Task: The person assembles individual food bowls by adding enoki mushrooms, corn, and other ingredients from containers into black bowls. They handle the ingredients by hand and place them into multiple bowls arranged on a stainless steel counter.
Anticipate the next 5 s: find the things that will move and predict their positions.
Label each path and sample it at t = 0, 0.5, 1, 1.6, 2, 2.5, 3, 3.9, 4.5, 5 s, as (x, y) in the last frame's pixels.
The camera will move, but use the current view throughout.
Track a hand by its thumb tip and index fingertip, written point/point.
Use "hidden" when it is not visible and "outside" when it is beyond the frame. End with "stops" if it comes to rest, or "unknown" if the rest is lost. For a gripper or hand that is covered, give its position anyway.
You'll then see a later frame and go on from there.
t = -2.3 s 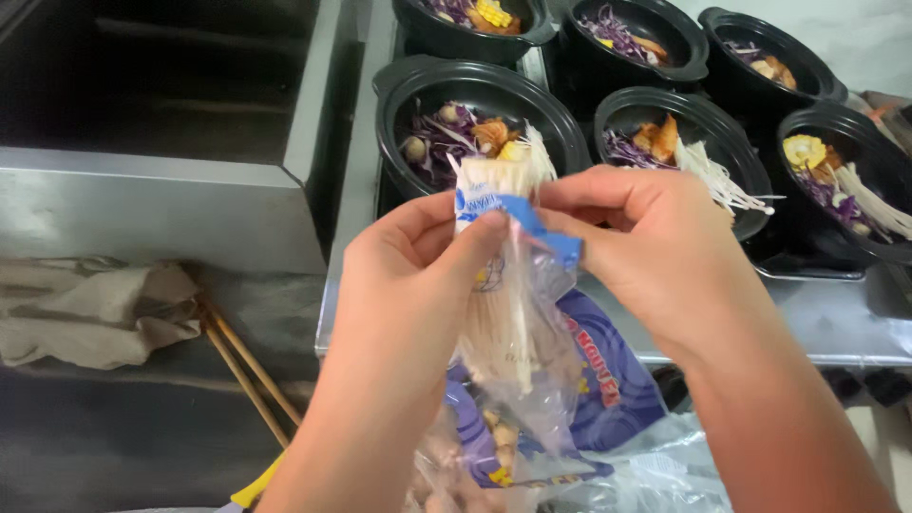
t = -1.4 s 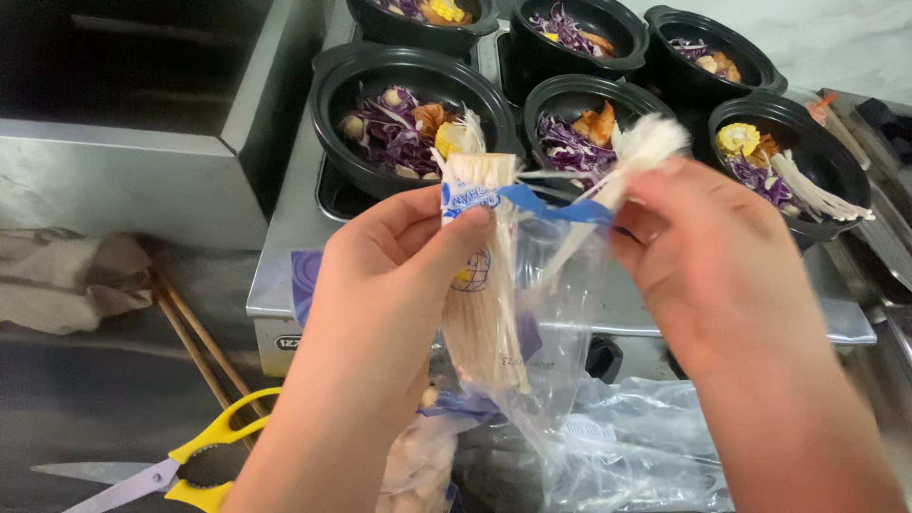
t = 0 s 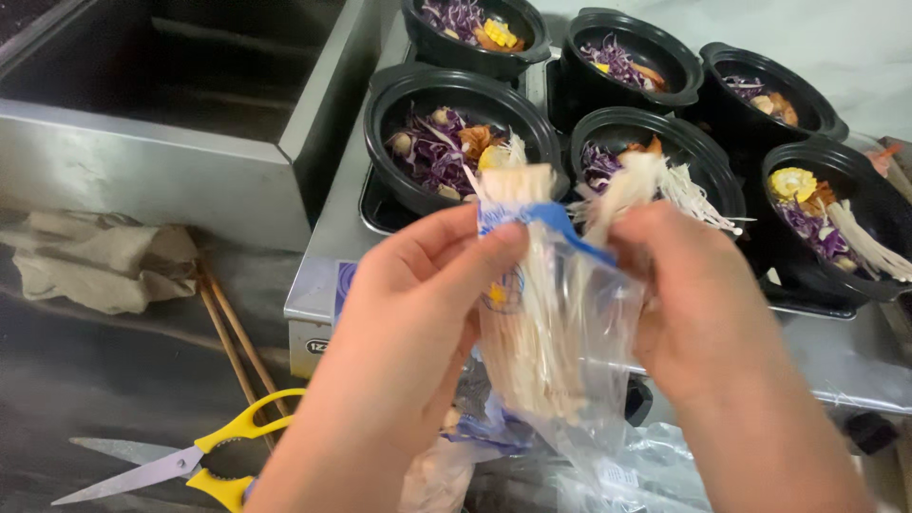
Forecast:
clear and blue bag of enoki mushrooms: (544, 306) (486, 301) (465, 270) (571, 354) (691, 419) (781, 468) (831, 485) (750, 437) (720, 465) (749, 477)
small bunch of enoki mushrooms: (613, 211) (579, 162) (510, 161) (504, 175) stops
small bunch of enoki mushrooms: hidden hidden hidden hidden hidden hidden (885, 361) (826, 321) outside (857, 415)
left hand: (513, 228)/(535, 213) (453, 225)/(469, 223) (420, 190)/(442, 191) (580, 287)/(589, 270) (733, 322)/(745, 356) (840, 388)/(825, 408) (872, 399)/(862, 430) (767, 342)/(747, 334) (745, 376)/(722, 372) (764, 383)/(748, 364)
right hand: (627, 220)/(599, 213) (586, 111)/(579, 118) (522, 172)/(522, 157) (633, 295)/(612, 281) (758, 337)/(723, 312) (853, 380)/(799, 363) (897, 378)/(845, 372) (824, 337)/(782, 327) outside (911, 380)/(837, 331)

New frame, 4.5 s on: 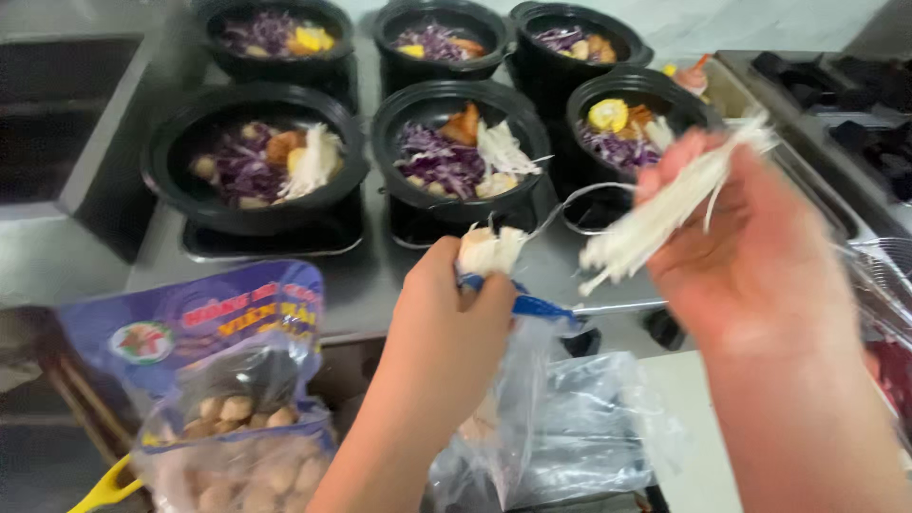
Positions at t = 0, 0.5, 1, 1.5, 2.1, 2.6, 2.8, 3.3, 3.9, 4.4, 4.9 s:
clear and blue bag of enoki mushrooms: (506, 363) (547, 368) (564, 331) (677, 194) (632, 179) (666, 201) (702, 189) (682, 287) (638, 300) (633, 283) (611, 279)
small bunch of enoki mushrooms: (670, 207) (620, 286) (608, 261) (652, 103) (565, 45) stops
small bunch of enoki mushrooms: hidden hidden hidden hidden hidden hidden hidden (730, 171) (685, 188) (699, 169) (659, 206)
left hand: (507, 278)/(499, 281) (536, 280)/(535, 270) (553, 249)/(551, 238) (649, 124)/(645, 130) (605, 123)/(590, 120) (635, 138)/(612, 139) (680, 120)/(665, 116) (659, 208)/(656, 207) (637, 224)/(605, 216) (623, 205)/(605, 196) (618, 189)/(596, 198)
right hand: (743, 152)/(715, 155) (643, 240)/(593, 218) (616, 228)/(584, 206) (645, 37)/(640, 40) (574, 23)/(572, 28) (615, 24)/(607, 13) (714, 88)/(684, 83) (753, 136)/(723, 142) (626, 207)/(612, 202) (656, 160)/(647, 159) (620, 184)/(598, 182)

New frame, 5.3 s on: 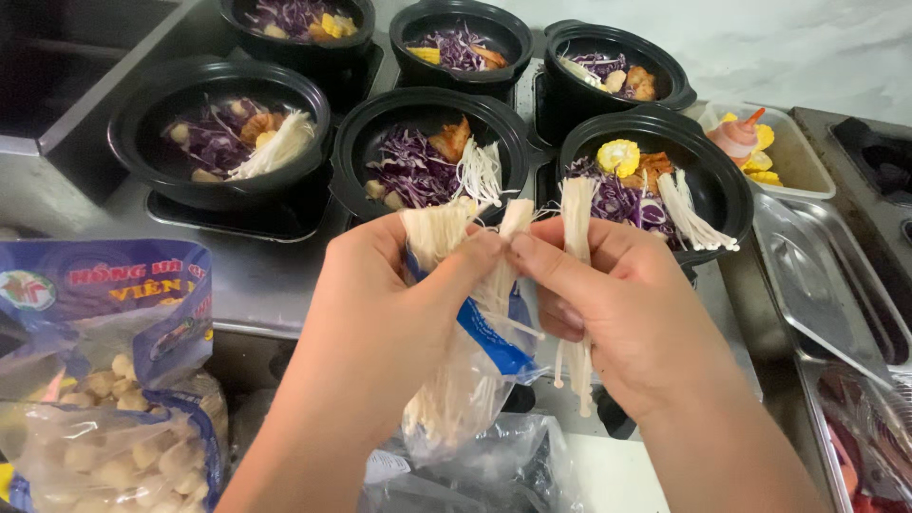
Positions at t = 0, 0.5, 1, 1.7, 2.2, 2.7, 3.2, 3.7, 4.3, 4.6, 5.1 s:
clear and blue bag of enoki mushrooms: (467, 349) (471, 346) (469, 333) (463, 229) (456, 175) (490, 241) (491, 355) (426, 367) (378, 347) (288, 243) (265, 178)
small bunch of enoki mushrooms: (576, 285) (572, 283) (589, 270) (510, 67) (484, 53) stops
small bunch of enoki mushrooms: hidden hidden hidden hidden hidden hidden (508, 239) (586, 234) (464, 303) (373, 117) (314, 23)
left hand: (489, 238)/(496, 249) (498, 254)/(498, 258) (495, 210)/(500, 232) (408, 131)/(429, 146) (414, 98)/(433, 114) (483, 152)/(487, 158) (473, 254)/(476, 241) (390, 277)/(381, 253) (310, 256)/(293, 264) (216, 148)/(218, 169) (204, 122)/(212, 127)
right hand: (531, 248)/(521, 250) (531, 246)/(511, 254) (602, 191)/(557, 218) (513, 8)/(499, 25) (513, 14)/(500, 13) (505, 146)/(492, 143) (515, 222)/(492, 224) (656, 176)/(619, 180) (469, 247)/(426, 235) (370, 81)/(362, 70) outside

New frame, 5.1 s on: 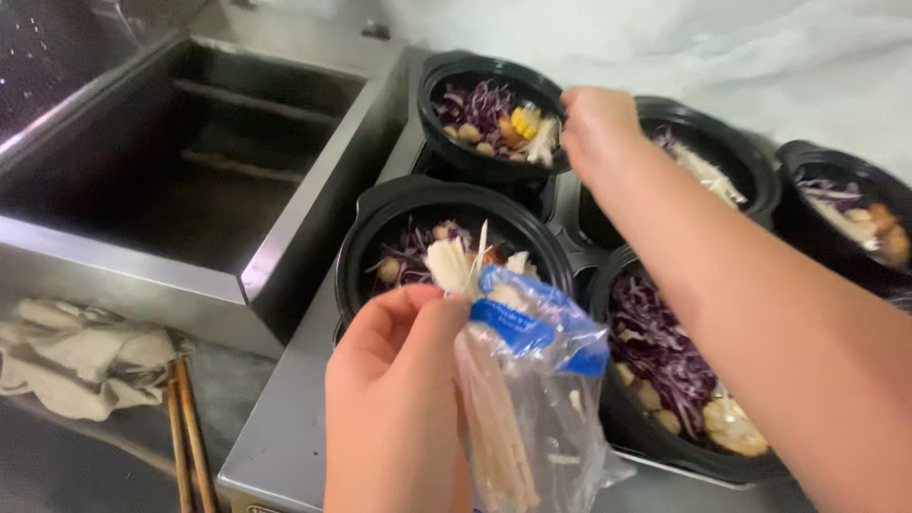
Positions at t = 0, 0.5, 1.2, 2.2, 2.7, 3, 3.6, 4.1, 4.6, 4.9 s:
clear and blue bag of enoki mushrooms: (524, 392) (570, 439) outside outside outside outside (476, 413) (545, 446) outside hidden
small bunch of enoki mushrooms: hidden hidden hidden outside outside outside (569, 174) (535, 168) stops
left hand: (451, 304)/(448, 299) (513, 339)/(494, 326) outside outside outside outside (434, 298)/(449, 287) (503, 330)/(509, 319) outside unknown
right hand: (563, 80)/(560, 81) (604, 166)/(584, 166) outside outside outside outside (616, 125)/(622, 157) (593, 103)/(587, 115) outside unknown

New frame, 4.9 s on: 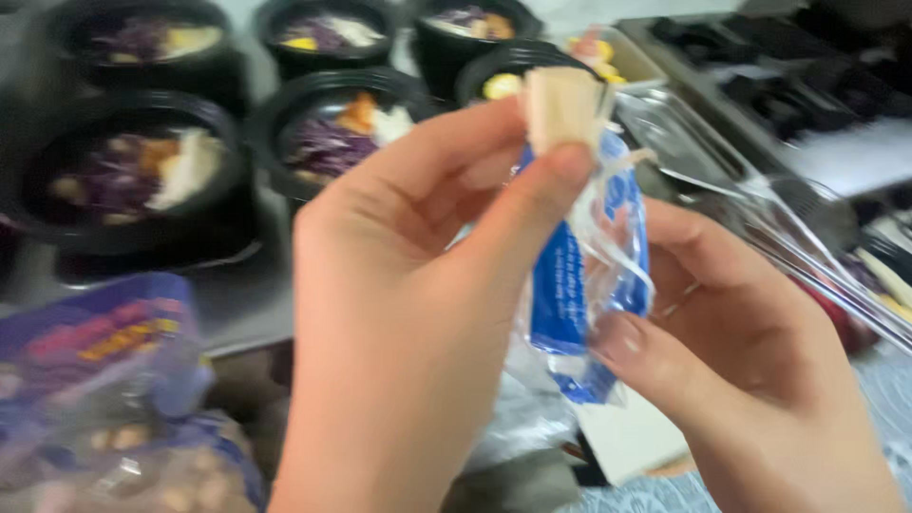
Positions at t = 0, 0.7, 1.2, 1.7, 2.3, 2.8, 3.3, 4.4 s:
clear and blue bag of enoki mushrooms: (577, 256) outside outside outside outside outside stops
black bowl of vegetables: hidden (872, 304) (872, 304) (872, 304) (872, 304) (783, 312) (793, 337) (910, 55)
round slice of corn on the cob: hidden (897, 335) (897, 335) (897, 335) (897, 335) (810, 338) (828, 363) outside
left hand: (573, 163)/(560, 111) outside outside outside (883, 347)/(869, 339) (805, 360)/(774, 366) (790, 394)/(773, 410) outside/(869, 94)
right hand: (614, 336)/(604, 221) outside outside outside outside outside (856, 328)/(829, 326) outside

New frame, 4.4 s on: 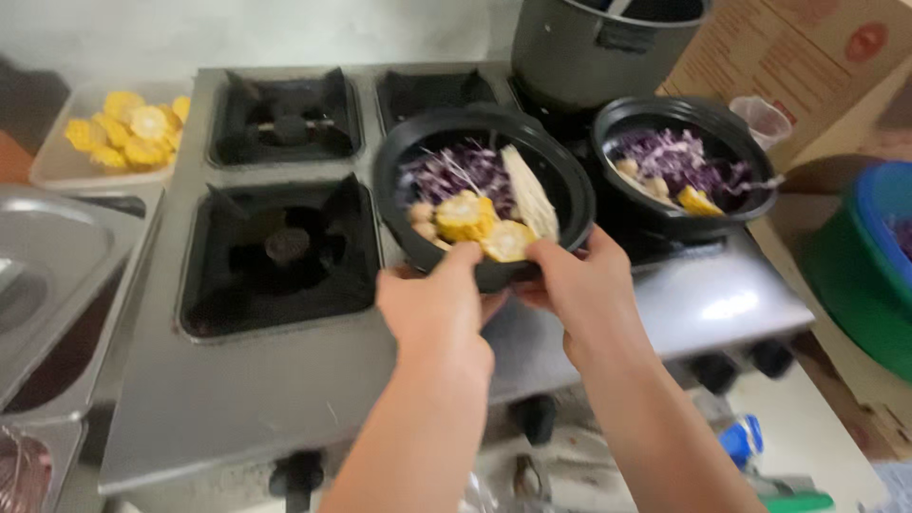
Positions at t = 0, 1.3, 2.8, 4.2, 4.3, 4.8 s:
round slice of corn on the cob: (509, 242) (487, 273) (423, 207) outside outside hidden
left hand: (474, 237)/(434, 247) (268, 414)/(397, 403) outside outside outside outside
right hand: (534, 242)/(536, 227) (459, 471)/(441, 398) (448, 174)/(472, 125) outside outside outside

